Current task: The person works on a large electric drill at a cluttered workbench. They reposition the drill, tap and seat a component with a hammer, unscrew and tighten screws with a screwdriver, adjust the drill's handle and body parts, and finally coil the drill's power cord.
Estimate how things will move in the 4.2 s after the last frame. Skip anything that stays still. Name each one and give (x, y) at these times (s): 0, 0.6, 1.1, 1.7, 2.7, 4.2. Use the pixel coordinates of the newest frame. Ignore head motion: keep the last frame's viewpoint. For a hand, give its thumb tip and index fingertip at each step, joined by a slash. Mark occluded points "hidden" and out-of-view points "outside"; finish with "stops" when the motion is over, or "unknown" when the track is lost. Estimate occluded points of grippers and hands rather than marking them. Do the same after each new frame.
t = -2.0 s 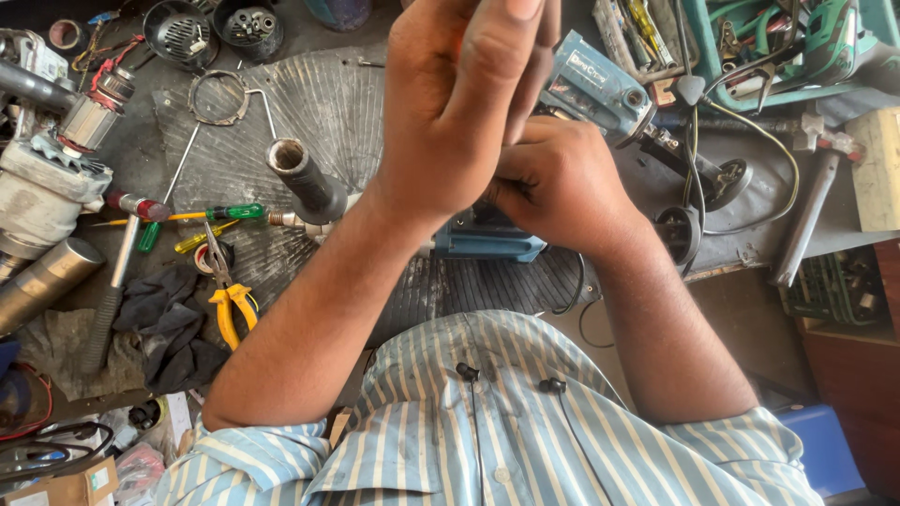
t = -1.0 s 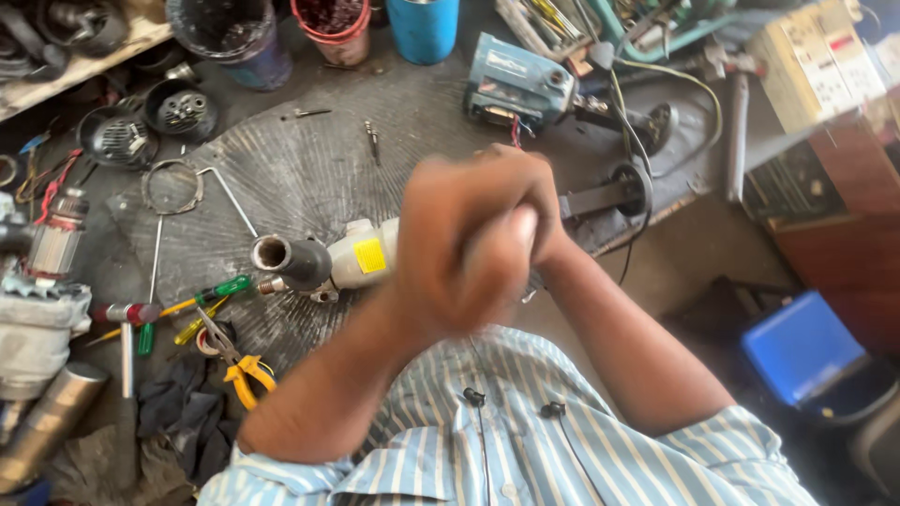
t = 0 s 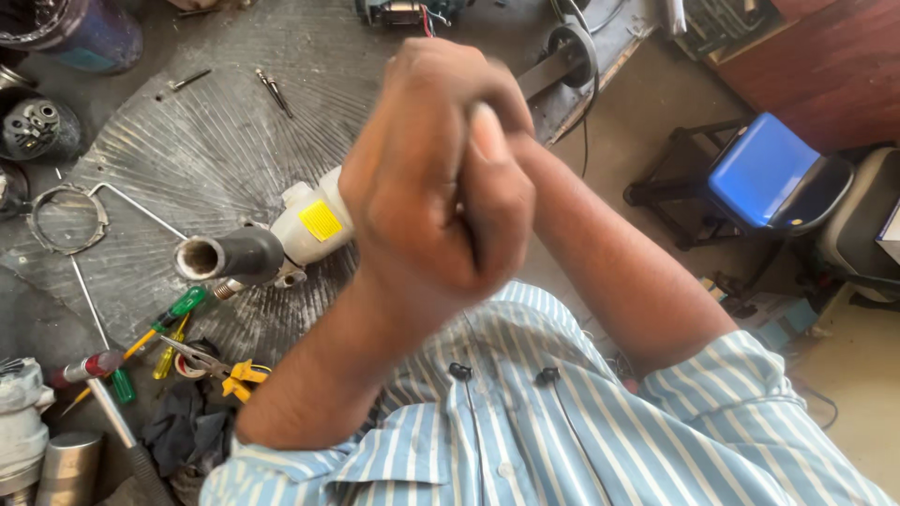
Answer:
large teal and grey electric drill: (337, 211) (386, 186) (393, 169) (387, 151) (291, 230) (340, 195)
orange-handled screwdriver: hidden hidden (374, 119) (535, 152) outside (542, 53)
left hand: (544, 56)/(522, 109) (374, 49)/(379, 118) (331, 30)/(359, 96) (569, 104)/(541, 130) outside/(614, 20) (572, 47)/(570, 69)
right hand: (424, 68)/(411, 100) (415, 65)/(387, 73) (455, 160)/(431, 88) (448, 161)/(433, 109) (448, 162)/(436, 114) (452, 154)/(436, 122)

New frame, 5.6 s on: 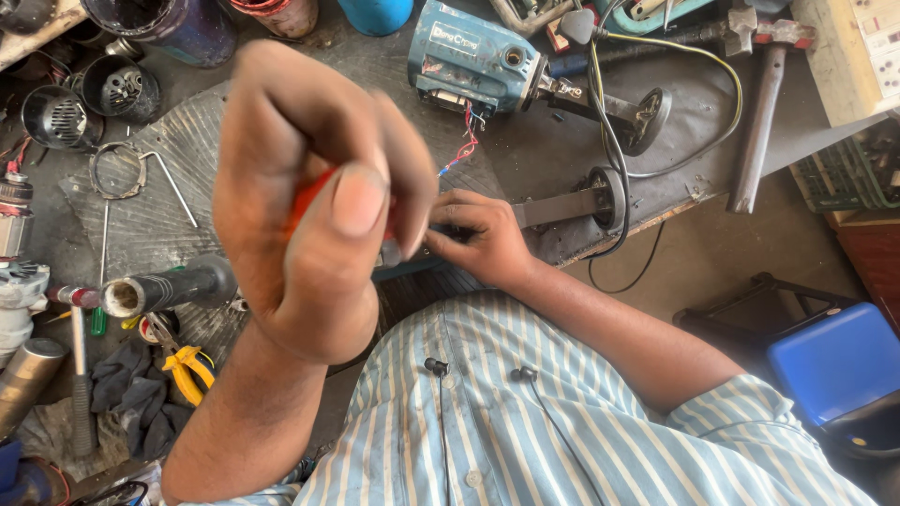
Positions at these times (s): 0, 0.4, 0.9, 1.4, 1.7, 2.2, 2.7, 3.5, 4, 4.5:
large teal and grey electric drill: (394, 250) (274, 261) (264, 267) (301, 258) (269, 259) (292, 263) (396, 250) (362, 253) (367, 257) (368, 293)
orange-handled screwdriver: (309, 201) (373, 254) (345, 256) (412, 183) (365, 138) (348, 165) (333, 189) (286, 185) (274, 184) (274, 184)
left hand: (352, 187)/(372, 206) (417, 234)/(456, 216) (355, 238)/(416, 187) (383, 240)/(406, 249) (382, 214)/(414, 199) (312, 79)/(386, 169) (247, 113)/(339, 199) (174, 62)/(179, 86) (330, 241)/(335, 217) (356, 329)/(354, 293)
right hand: (425, 238)/(424, 219) (426, 246)/(423, 216) (423, 254)/(422, 207) (424, 261)/(422, 195) (423, 268)/(424, 202) (415, 270)/(417, 222) (427, 273)/(407, 216) (423, 265)/(429, 216) (455, 280)/(462, 271) (424, 393)/(421, 381)

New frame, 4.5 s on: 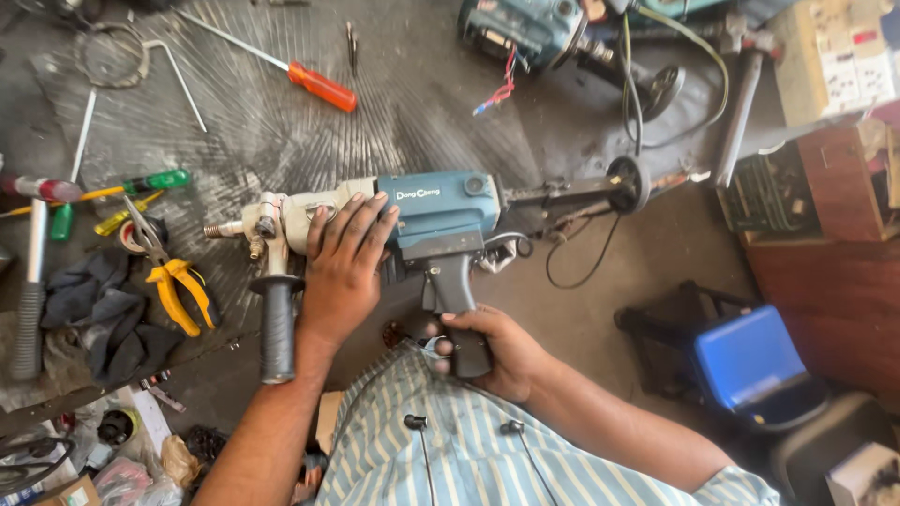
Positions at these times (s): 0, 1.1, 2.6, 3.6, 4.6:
large teal and grey electric drill: (401, 214) (382, 182) (354, 185) (364, 175) (379, 181)
left hand: (382, 251)/(391, 209) (297, 352)/(308, 342) (421, 303)/(354, 272) (411, 274)/(358, 264) (439, 287)/(380, 260)
right hand: (450, 313)/(438, 309) (414, 302)/(396, 286) (616, 383)/(616, 377) (600, 307)/(592, 295) (655, 258)/(654, 245)

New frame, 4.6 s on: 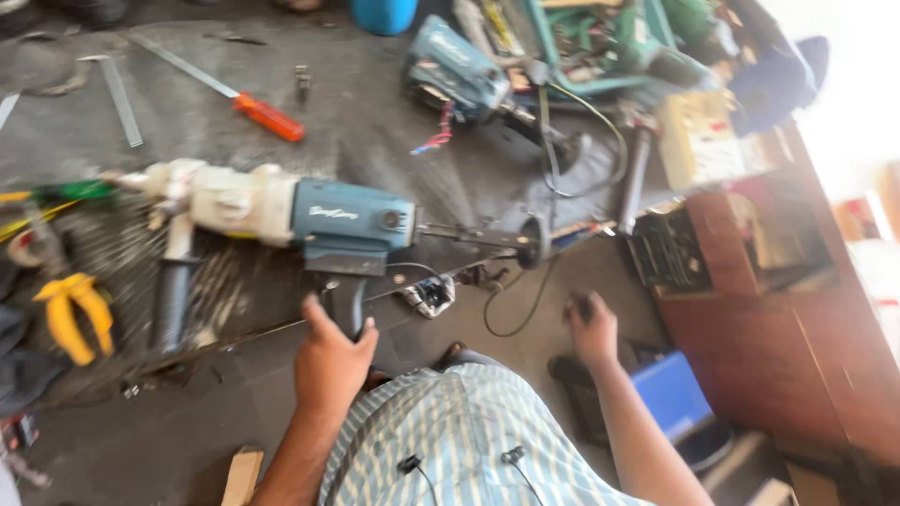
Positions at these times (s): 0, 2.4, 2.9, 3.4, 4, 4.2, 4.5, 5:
large teal and grey electric drill: (316, 215) hidden hidden (289, 235) (283, 212) (292, 206) (300, 206) (326, 210)
power cord with grey plug: (537, 72) (738, 153) (730, 152) stops
right hand: (572, 301)/(570, 289) (755, 133)/(701, 130) (732, 150)/(778, 153) (712, 164)/(750, 150) (576, 302)/(599, 295) (549, 328)/(565, 318) (484, 336)/(483, 334) (370, 311)/(352, 318)

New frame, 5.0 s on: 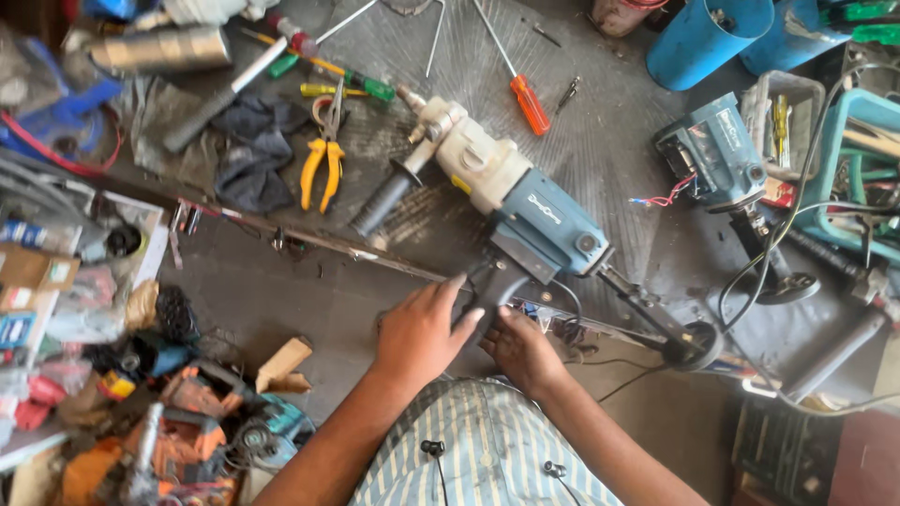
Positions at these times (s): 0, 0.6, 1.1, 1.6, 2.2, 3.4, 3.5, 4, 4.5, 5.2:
large teal and grey electric drill: (532, 208) (538, 213) (538, 223) (541, 228) (535, 224) (535, 222) (535, 221) (502, 210) (472, 189) (521, 206)
power cord with grey plug: (787, 401) (787, 401) (787, 401) (787, 401) (787, 401) (787, 401) (787, 401) (787, 401) (787, 401) outside
left hand: (472, 310)/(454, 271) (412, 210)/(387, 204) (417, 212)/(399, 217) (418, 215)/(404, 216) (418, 214)/(406, 214) (417, 213)/(408, 213) (417, 213)/(407, 213) (403, 209)/(393, 212) (388, 202)/(362, 190) (761, 354)/(792, 345)
right hand: (505, 311)/(483, 305) (494, 283)/(488, 289) (489, 283)/(487, 298) (492, 293)/(489, 308) (488, 289)/(485, 299) (488, 290)/(479, 296) (487, 288)/(479, 294) (553, 360)/(563, 360) outside outside

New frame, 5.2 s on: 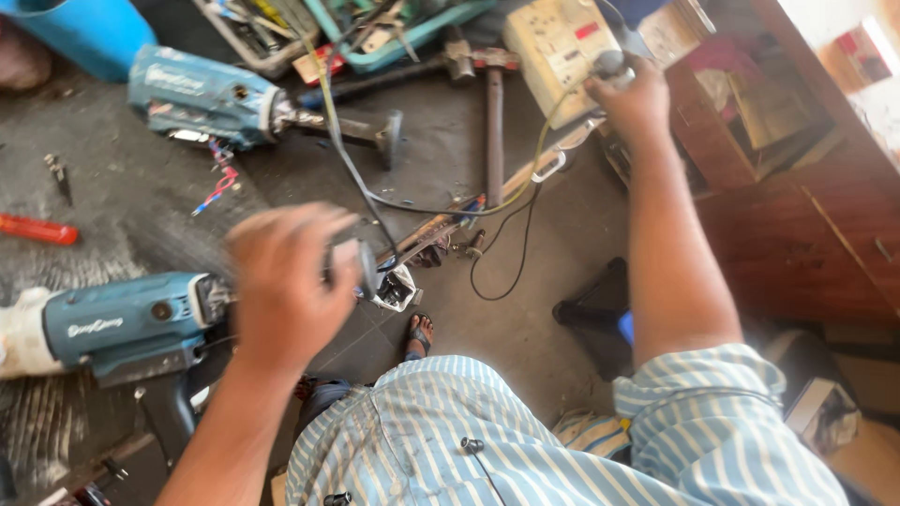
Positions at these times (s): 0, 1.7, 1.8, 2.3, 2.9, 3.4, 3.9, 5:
power cord with grey plug: (609, 65) (373, 285) (422, 397) (352, 360) (483, 301) (331, 434) outside outside
left hand: (336, 257)/(333, 234) (135, 357)/(38, 295) outside outside/(295, 498) (246, 503)/(228, 494) outside outside outside
right hand: (578, 80)/(622, 46) (521, 88)/(548, 79) (406, 126)/(428, 109) outside (651, 270)/(611, 209) (464, 409)/(474, 393) outside outside

